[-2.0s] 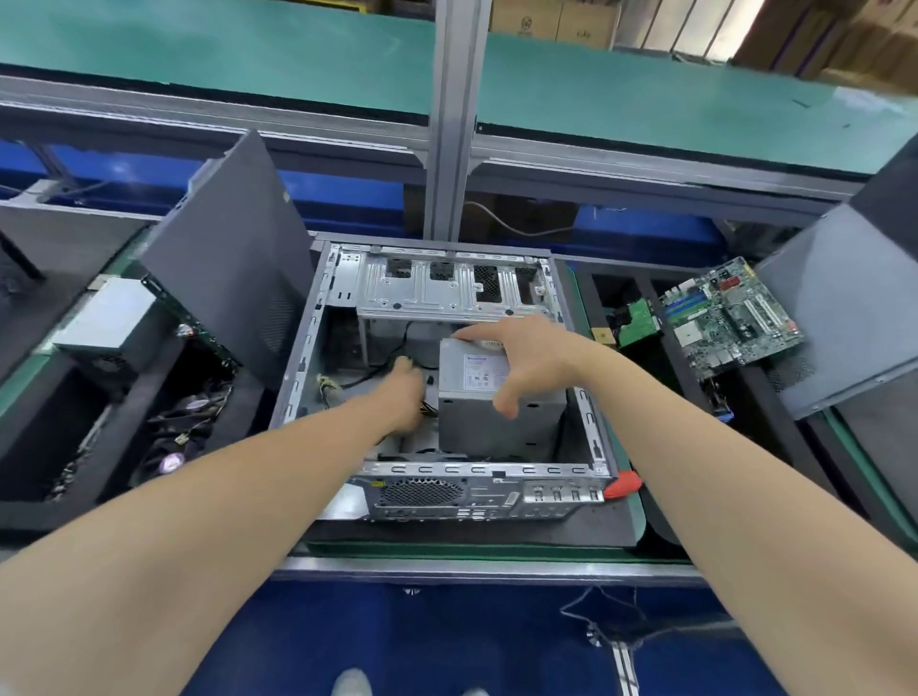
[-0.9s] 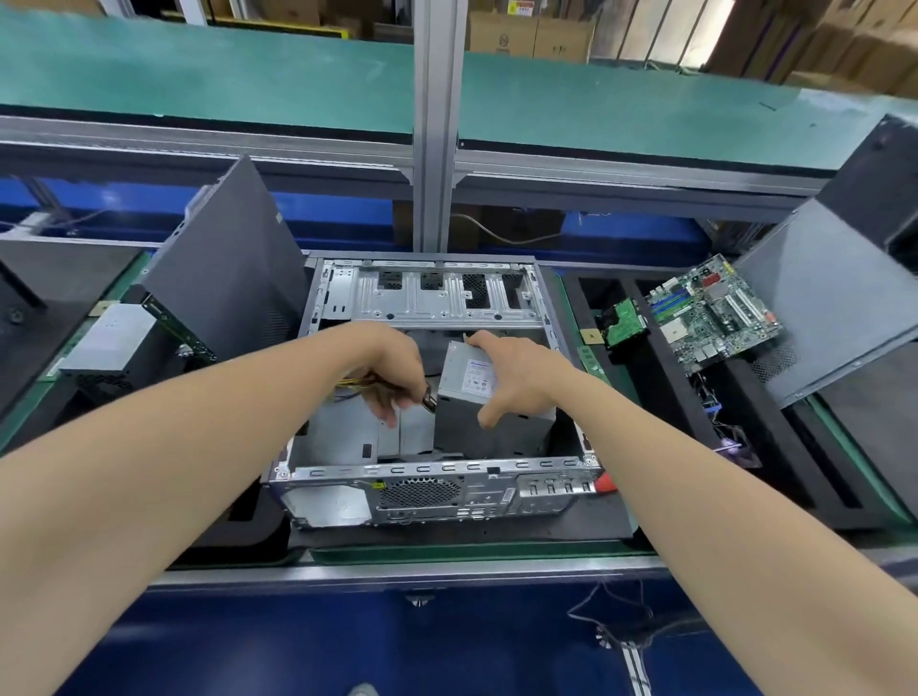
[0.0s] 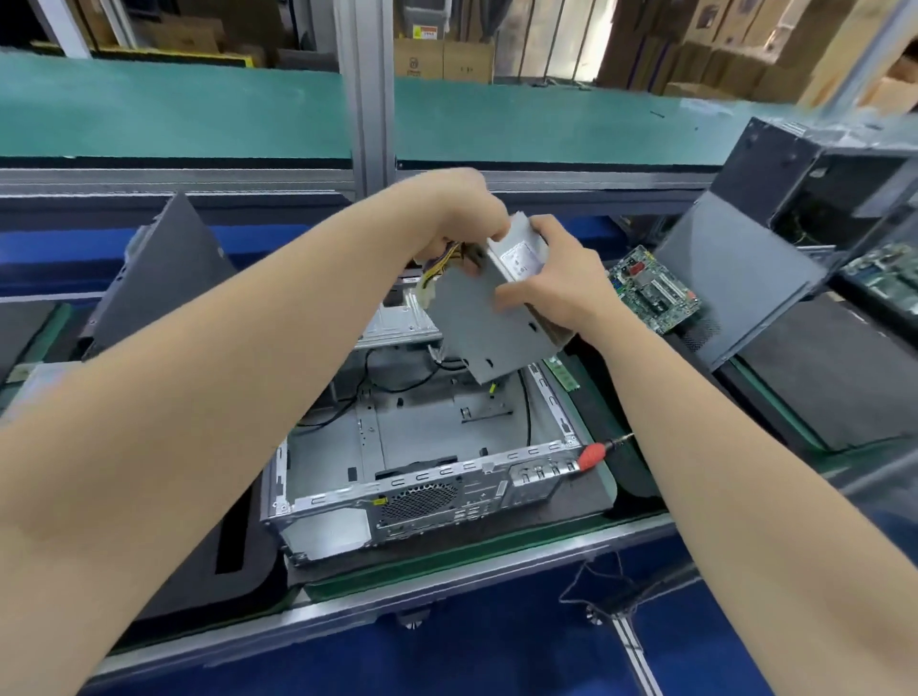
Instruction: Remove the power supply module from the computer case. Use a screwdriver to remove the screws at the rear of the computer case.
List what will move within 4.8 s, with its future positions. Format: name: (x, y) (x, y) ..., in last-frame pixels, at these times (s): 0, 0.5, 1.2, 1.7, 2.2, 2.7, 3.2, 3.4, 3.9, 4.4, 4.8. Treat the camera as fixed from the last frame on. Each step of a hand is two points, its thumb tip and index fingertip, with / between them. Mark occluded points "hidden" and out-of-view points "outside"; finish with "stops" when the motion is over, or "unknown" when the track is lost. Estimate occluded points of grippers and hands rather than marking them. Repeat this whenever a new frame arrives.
grey power supply unit with cables: (496, 304) (616, 270) (611, 347) (596, 357) (595, 359) (605, 360) stops
red-handled screwdriver: (598, 452) (598, 452) (598, 452) (598, 452) (598, 452) (598, 452) (598, 460) (613, 448) (559, 428) (516, 578) (488, 547)
open metal computer case: (423, 419) (423, 419) (423, 419) (423, 419) (423, 419) (423, 419) (423, 419) (423, 419) (423, 419) (414, 402) (398, 388)
left hand: (484, 228)/(478, 233) (602, 220)/(599, 210) (594, 298)/(596, 290) (577, 322)/(579, 310) (569, 334)/(574, 321) (585, 381)/(585, 388) (633, 402)/(651, 401) (618, 393)/(639, 389) (549, 374)/(561, 363) (435, 489)/(414, 460) (391, 453)/(381, 442)
right hand: (495, 296)/(517, 229) (594, 270)/(640, 225) (595, 318)/(628, 307) (580, 344)/(612, 331) (582, 338)/(612, 331) (595, 396)/(617, 399) (602, 430)/(631, 436) (622, 419)/(659, 429) (565, 360)/(553, 368) (496, 483)/(482, 501) (461, 453)/(450, 477)

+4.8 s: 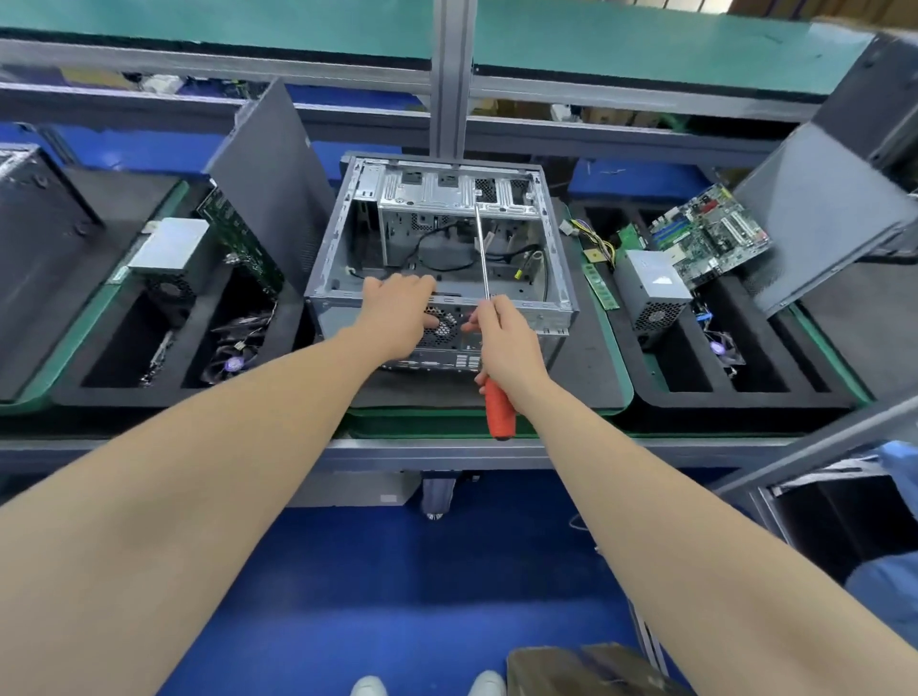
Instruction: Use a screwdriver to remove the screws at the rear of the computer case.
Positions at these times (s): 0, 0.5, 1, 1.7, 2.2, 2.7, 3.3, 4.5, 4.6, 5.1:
red-handled screwdriver: (498, 392) (453, 449) (459, 476) (465, 479) (464, 475) (475, 461) (475, 498) (481, 463) (476, 463) (493, 504)
left hand: (430, 314)/(422, 300) (457, 314)/(455, 271) (452, 295)/(453, 275) (451, 290)/(450, 275) (450, 293)/(454, 279) (464, 295)/(452, 281) (475, 307)/(451, 281) (469, 303)/(450, 281) stops
right hand: (487, 307)/(475, 327) (450, 368)/(425, 368) (454, 392)/(429, 394) (461, 391)/(435, 396) (455, 385)/(445, 400) (455, 371)/(445, 372) (463, 380)/(463, 397) (454, 368)/(440, 361) (453, 368)/(433, 359) (471, 380)/(470, 380)

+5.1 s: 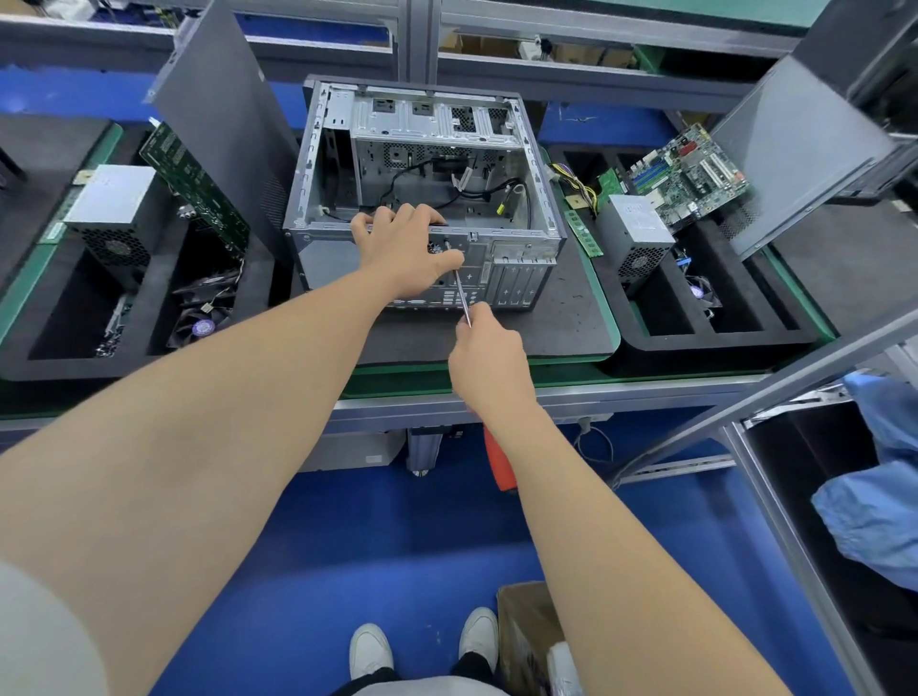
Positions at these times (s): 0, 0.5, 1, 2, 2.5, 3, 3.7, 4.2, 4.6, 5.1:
red-handled screwdriver: (495, 452) (478, 419) (486, 428) (485, 423) (467, 434) (487, 419) (484, 433) (467, 429) (479, 436) (457, 440)
left hand: (458, 252)/(438, 228) (451, 246)/(438, 227) (463, 251)/(435, 229) (453, 247)/(438, 230) (453, 251)/(439, 230) (445, 258)/(448, 224) (413, 258)/(432, 236) (416, 253)/(446, 246) (448, 237)/(447, 271) (441, 237)/(449, 265)
right hand: (469, 329)/(467, 329) (456, 321)/(434, 322) (460, 323)/(448, 332) (464, 320)/(433, 321) (453, 326)/(441, 332) (457, 318)/(442, 310) (460, 318)/(446, 326) (447, 333)/(430, 329) (449, 329)/(440, 336) (445, 331)/(430, 325)

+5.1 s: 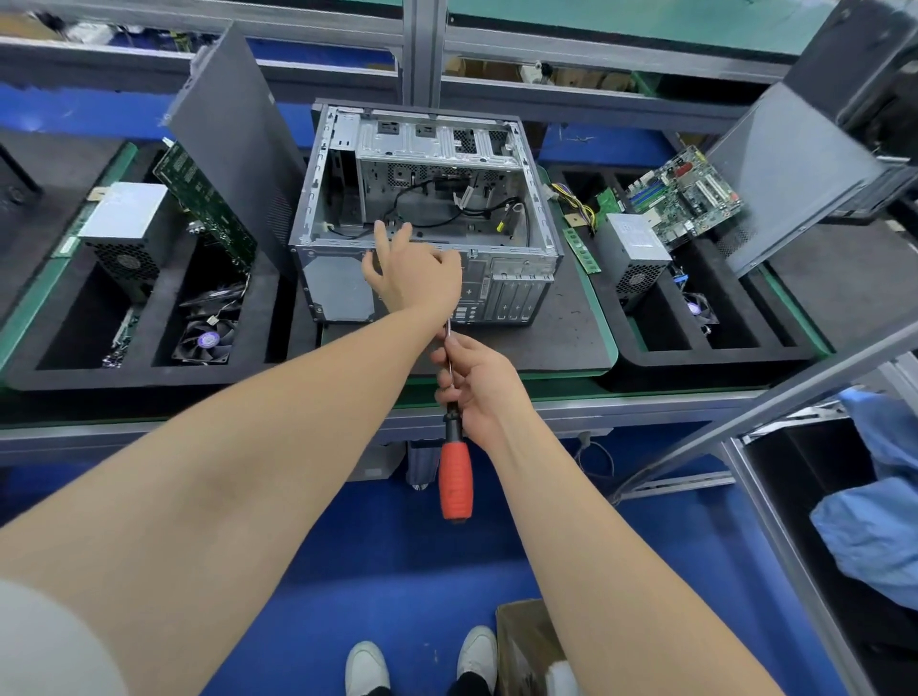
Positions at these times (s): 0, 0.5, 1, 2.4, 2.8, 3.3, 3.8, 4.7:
red-handled screwdriver: (455, 452) (493, 428) (618, 408) (479, 367) (404, 416) (407, 442) (407, 442) (414, 466)
left hand: (441, 254)/(449, 281) (499, 253)/(493, 273) (617, 316)/(615, 321) (425, 214)/(441, 219) (367, 269)/(382, 239) (380, 259)/(390, 234) (383, 262)/(388, 239) (399, 256)/(388, 240)
right hand: (444, 345)/(430, 339) (507, 326)/(497, 322) (626, 327)/(619, 332) (448, 255)/(430, 263) (377, 310)/(364, 316) (384, 338)/(373, 344) (386, 336)/(369, 342) (394, 330)/(389, 341)

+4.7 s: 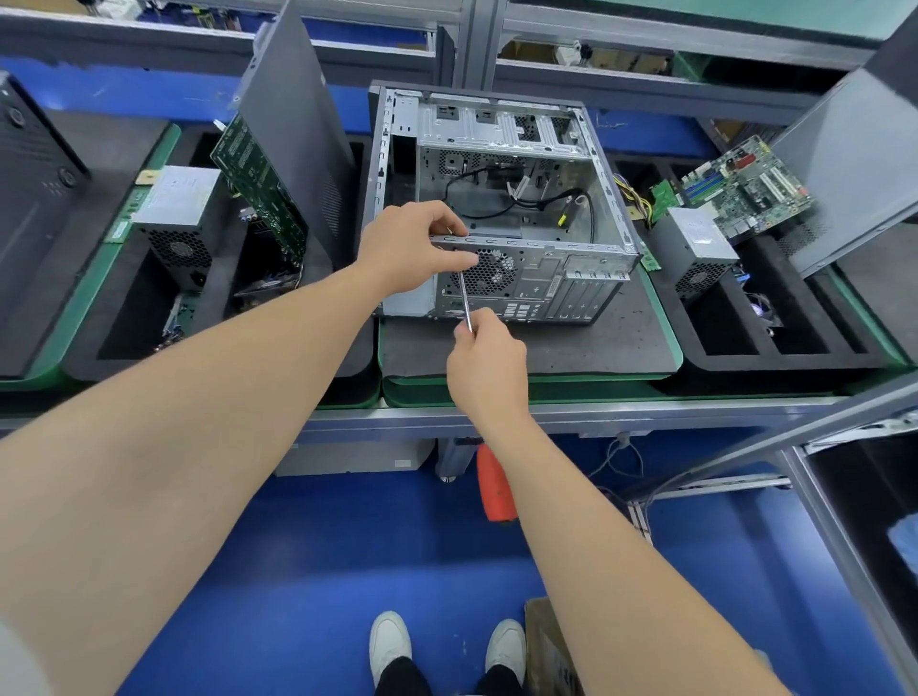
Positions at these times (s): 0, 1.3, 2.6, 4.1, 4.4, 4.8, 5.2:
red-handled screwdriver: (492, 474) (461, 441) (488, 453) (473, 302) (492, 441) stops
left hand: (478, 252)/(465, 234) (467, 256)/(465, 235) (470, 260)/(467, 234) (450, 259)/(467, 236) (471, 252)/(468, 233) (425, 253)/(466, 238) (462, 244)/(466, 233)
right hand: (471, 330)/(464, 342) (450, 322)/(430, 319) (473, 334)/(461, 340) (483, 352)/(478, 357) (470, 327)/(446, 326) (469, 336)/(457, 337) (465, 342)/(439, 339)

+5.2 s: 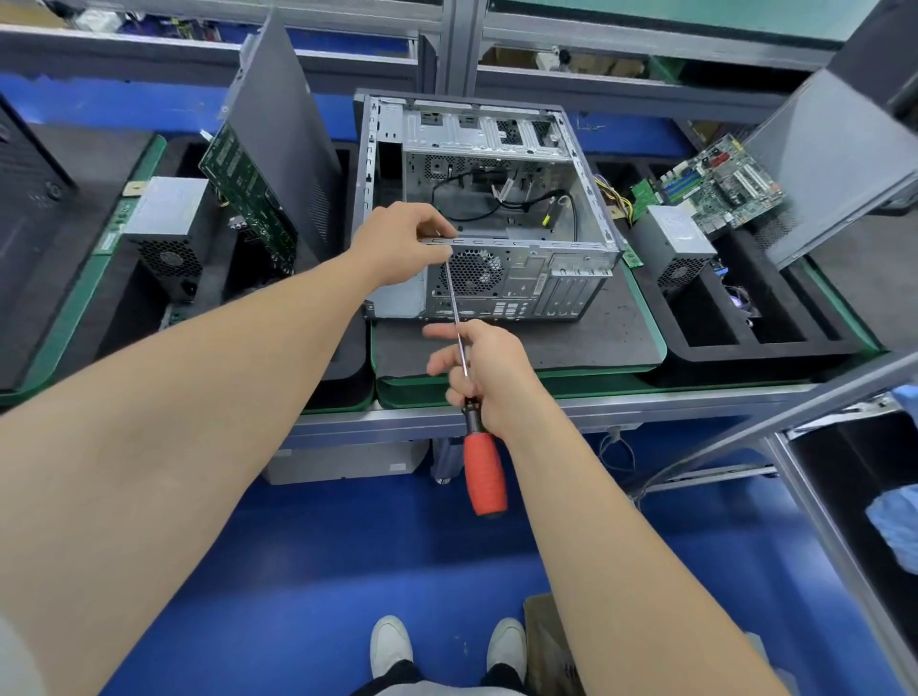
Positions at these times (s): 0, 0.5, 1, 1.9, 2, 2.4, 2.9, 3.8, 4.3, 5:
red-handled screwdriver: (479, 439) (490, 468) (507, 417) (482, 440) (481, 444) (486, 442) (478, 456) (649, 427) (699, 416) (634, 321)
left hand: (449, 246)/(453, 235) (428, 254)/(450, 235) (438, 251)/(451, 233) (418, 248)/(424, 241) (417, 257)/(419, 259) (453, 251)/(457, 265) (443, 266)/(453, 267) (660, 320)/(665, 332) (704, 326)/(699, 324) (596, 156)/(606, 159)
right hand: (456, 340)/(430, 338) (465, 348)/(449, 351) (463, 320)/(445, 315) (459, 326)/(435, 333) (458, 334)/(433, 335) (460, 331)/(442, 337) (451, 346)/(447, 344) (675, 330)/(665, 340) (710, 335)/(712, 342) (613, 219)/(596, 234)

